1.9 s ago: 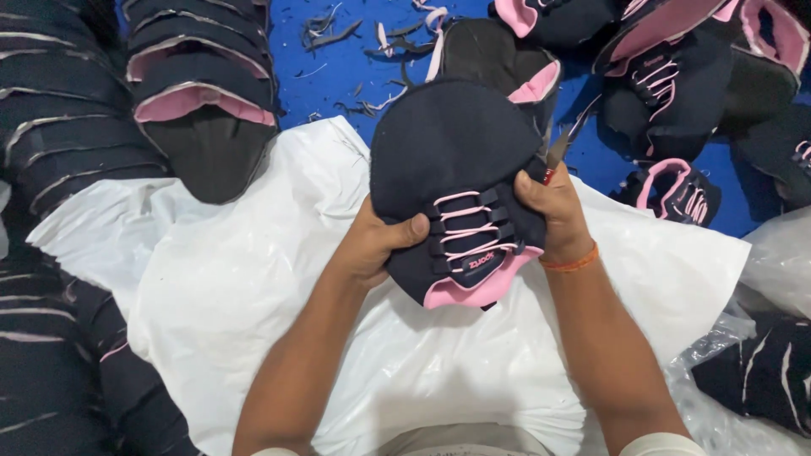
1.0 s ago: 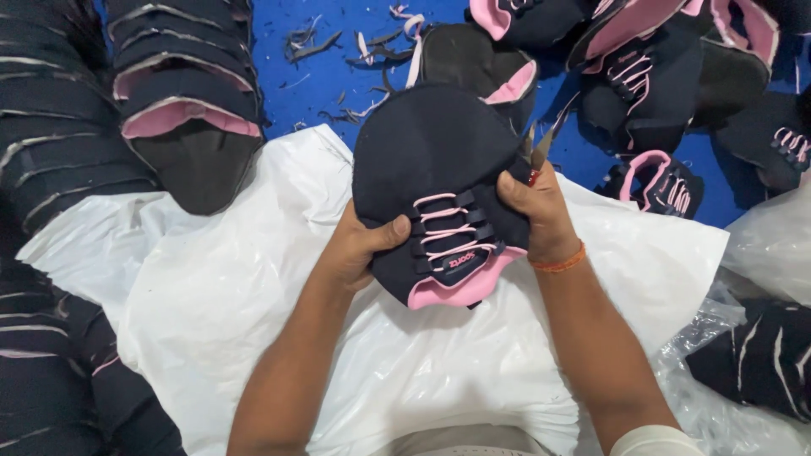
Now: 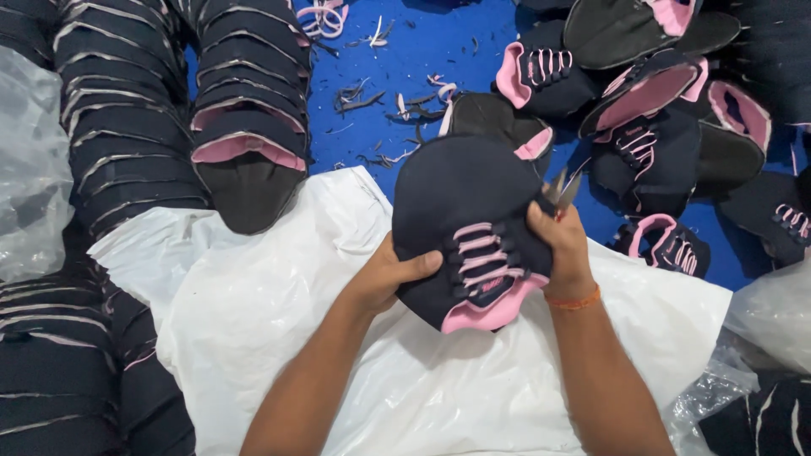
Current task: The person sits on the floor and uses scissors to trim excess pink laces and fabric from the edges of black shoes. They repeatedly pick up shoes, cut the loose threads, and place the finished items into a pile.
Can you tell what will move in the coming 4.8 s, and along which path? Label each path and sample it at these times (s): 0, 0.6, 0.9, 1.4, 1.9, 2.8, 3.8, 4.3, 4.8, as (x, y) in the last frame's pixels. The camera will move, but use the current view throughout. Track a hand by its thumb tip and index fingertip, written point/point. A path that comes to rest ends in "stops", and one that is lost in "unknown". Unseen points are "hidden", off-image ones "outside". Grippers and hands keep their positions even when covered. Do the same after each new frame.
red-handled thread snips: (561, 196) (527, 182) (546, 194) (537, 187) (534, 200) (508, 214) (517, 221) hidden hidden
black shoe upper with pink laces: (471, 231) (442, 192) (430, 193) (457, 213) (448, 227) (444, 268) (454, 268) (497, 216) hidden
left hand: (437, 265)/(445, 223) (385, 195)/(413, 182) (391, 203)/(411, 180) (395, 199)/(382, 183) (384, 212)/(390, 174) (400, 208)/(398, 207) (419, 227)/(423, 211) unknown
right hand: (525, 211)/(513, 178) (517, 184)/(506, 203) (501, 192)/(512, 187) (500, 205)/(501, 171) (485, 212)/(506, 174) (486, 205)/(490, 209) (475, 225)/(484, 214) (457, 218)/(485, 150) (533, 117)/(506, 124)

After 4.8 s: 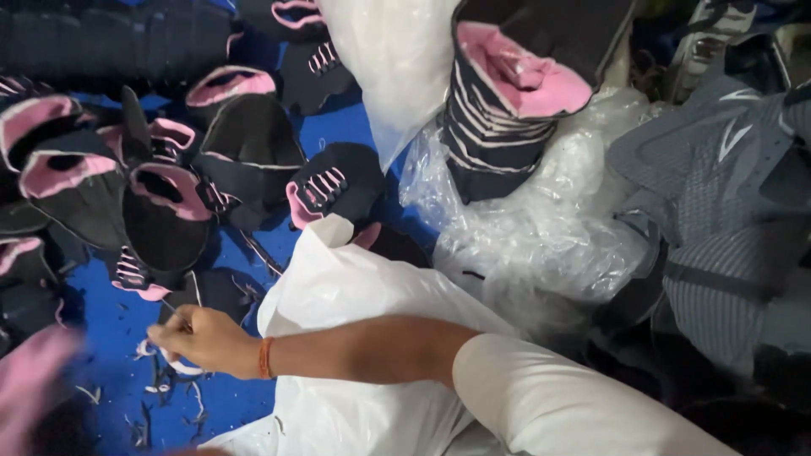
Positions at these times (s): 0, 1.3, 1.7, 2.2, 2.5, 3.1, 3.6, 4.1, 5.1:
red-handled thread snips: hidden (223, 293) (268, 264) (254, 276) (224, 305) (222, 281) (230, 287) (254, 275) (300, 250)
black shoe upper with pink laces: hidden hidden (510, 299) (474, 241) (462, 184) (475, 177) (470, 150) (632, 248) hidden
black shoe upper with pink laces: (38, 127) (38, 127) (38, 127) (38, 127) (38, 127) (38, 127) (38, 127) (38, 127) (127, 96)
right hand: (152, 339)/(162, 352) (206, 322)/(207, 324) (245, 272)/(241, 276) (229, 291)/(225, 295) (249, 278)/(243, 284) (201, 297)/(194, 308) (211, 268)/(205, 277) (241, 263)/(238, 269) (280, 250)/(273, 256)

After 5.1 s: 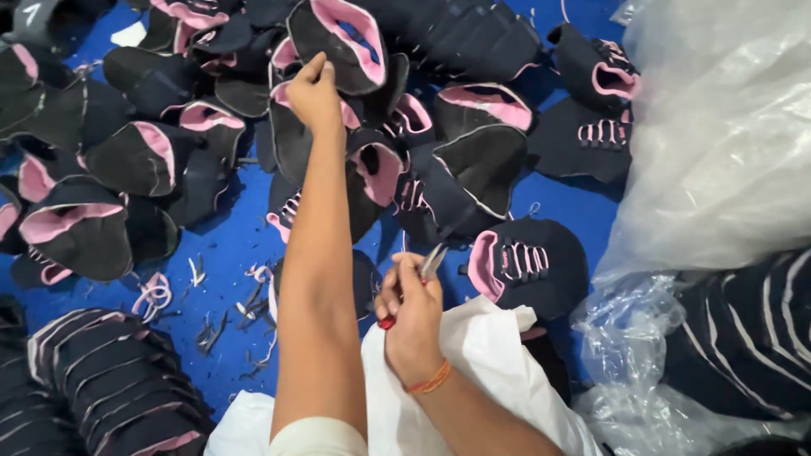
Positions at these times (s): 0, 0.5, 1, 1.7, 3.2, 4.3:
red-handled thread snips: (424, 270) hidden hidden hidden (311, 406) (306, 415)
black shoe upper with pink laces: (340, 44) (279, 399) (310, 408) (291, 444) outside outside
left hand: (328, 66)/(319, 55) (167, 434)/(146, 424) outside outside outside outside
right hand: (408, 260)/(398, 261) (375, 321)/(346, 300) (414, 287)/(396, 282) (389, 331)/(365, 321) (295, 453)/(275, 419) outside/(286, 431)

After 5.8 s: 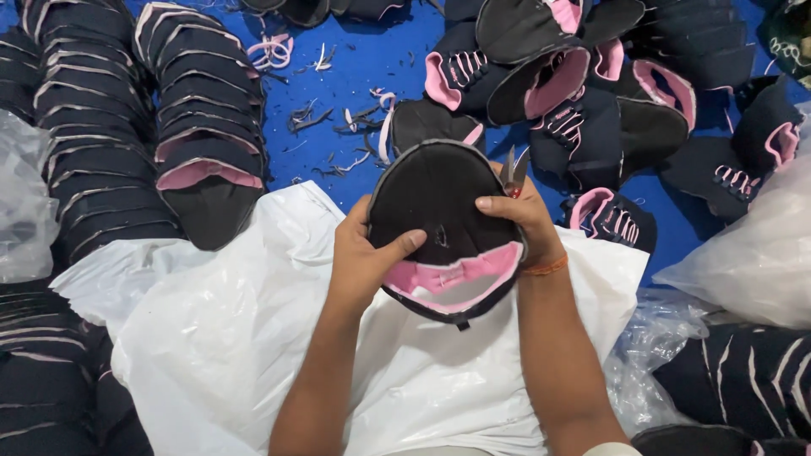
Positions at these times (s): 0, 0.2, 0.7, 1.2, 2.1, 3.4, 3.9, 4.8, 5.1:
red-handled thread snips: (514, 175) (510, 171) (505, 176) (501, 181) (521, 188) (576, 214) (474, 213) hidden hidden
black shoe upper with pink laces: (446, 232) (454, 241) (433, 226) (738, 323) (629, 358) (711, 399) stops
black shoe upper with pink laces: (433, 122) (433, 122) (433, 122) (433, 122) (433, 122) (436, 170) (389, 174) (432, 212) (439, 205)
left hand: (421, 232)/(405, 198) (427, 243)/(417, 195) (452, 246)/(441, 204) (694, 315)/(690, 283) (622, 320)/(640, 294) (502, 204)/(490, 182) (312, 216)/(341, 214) (333, 261)/(337, 220) (335, 261)/(339, 225)
right hand: (480, 205)/(461, 169) (490, 204)/(463, 163) (464, 180)/(460, 179) (493, 242)/(482, 231) (509, 170)/(499, 175) (587, 191)/(566, 188) (446, 212)/(448, 209) (415, 252)/(414, 225) (426, 243)/(420, 228)

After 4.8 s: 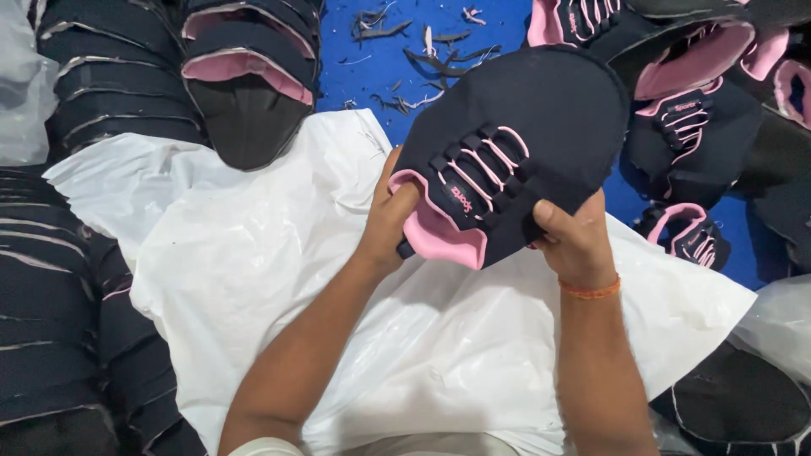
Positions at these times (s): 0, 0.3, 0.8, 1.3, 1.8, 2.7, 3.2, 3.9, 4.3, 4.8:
red-handled thread snips: hidden hidden (602, 210) (529, 228) (548, 215) (585, 190) (574, 201) (589, 197) (553, 189) (476, 214)
black shoe upper with pink laces: (513, 155) (521, 149) (436, 202) (380, 219) (393, 188) (465, 153) (480, 195) (490, 188) (473, 193) (426, 139)
left hand: (417, 189)/(427, 140) (417, 189)/(426, 148) (425, 180)/(442, 167) (445, 202)/(463, 217) (463, 214)/(465, 221) (436, 185)/(413, 139) (443, 244)/(450, 196) (447, 229)/(457, 201) (462, 270)/(477, 210) (438, 209)/(434, 197)
right hand: (542, 204)/(533, 170) (550, 195)/(537, 174) (598, 227)/(555, 202) (491, 249)/(491, 226) (542, 205)/(515, 189) (552, 194)/(553, 164) (523, 223)/(527, 181) (539, 218)/(543, 157) (515, 188)/(538, 171) (474, 230)/(481, 197)

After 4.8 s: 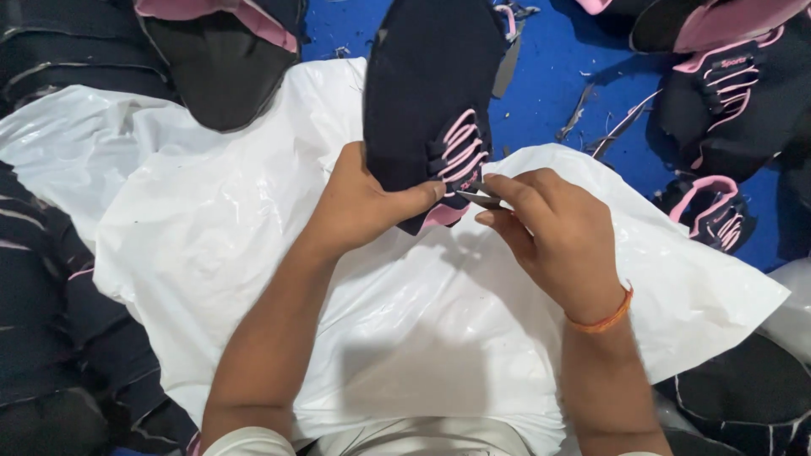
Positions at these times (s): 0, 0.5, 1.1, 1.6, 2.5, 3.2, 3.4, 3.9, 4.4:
red-handled thread snips: (482, 199) (472, 215) (479, 219) (482, 221) (476, 219) (512, 202) (550, 200) (667, 193) (681, 200)
black shoe upper with pink laces: (428, 108) (454, 128) (454, 129) (447, 125) (437, 129) (436, 127) (411, 124) (496, 228) (498, 240)
left hand: (438, 190)/(433, 173) (436, 212)/(432, 196) (434, 225)/(438, 149) (435, 215)/(437, 173) (431, 207)/(434, 154) (430, 203)/(434, 152) (409, 158)/(428, 130) (393, 150)/(372, 88) (401, 184)/(410, 155)
right hand: (478, 216)/(490, 180) (478, 229)/(478, 202) (481, 234)/(498, 215) (477, 243)/(502, 211) (474, 239)/(488, 206) (493, 224)/(515, 184) (451, 269)/(475, 194) (685, 216)/(618, 181) (721, 223)/(664, 192)

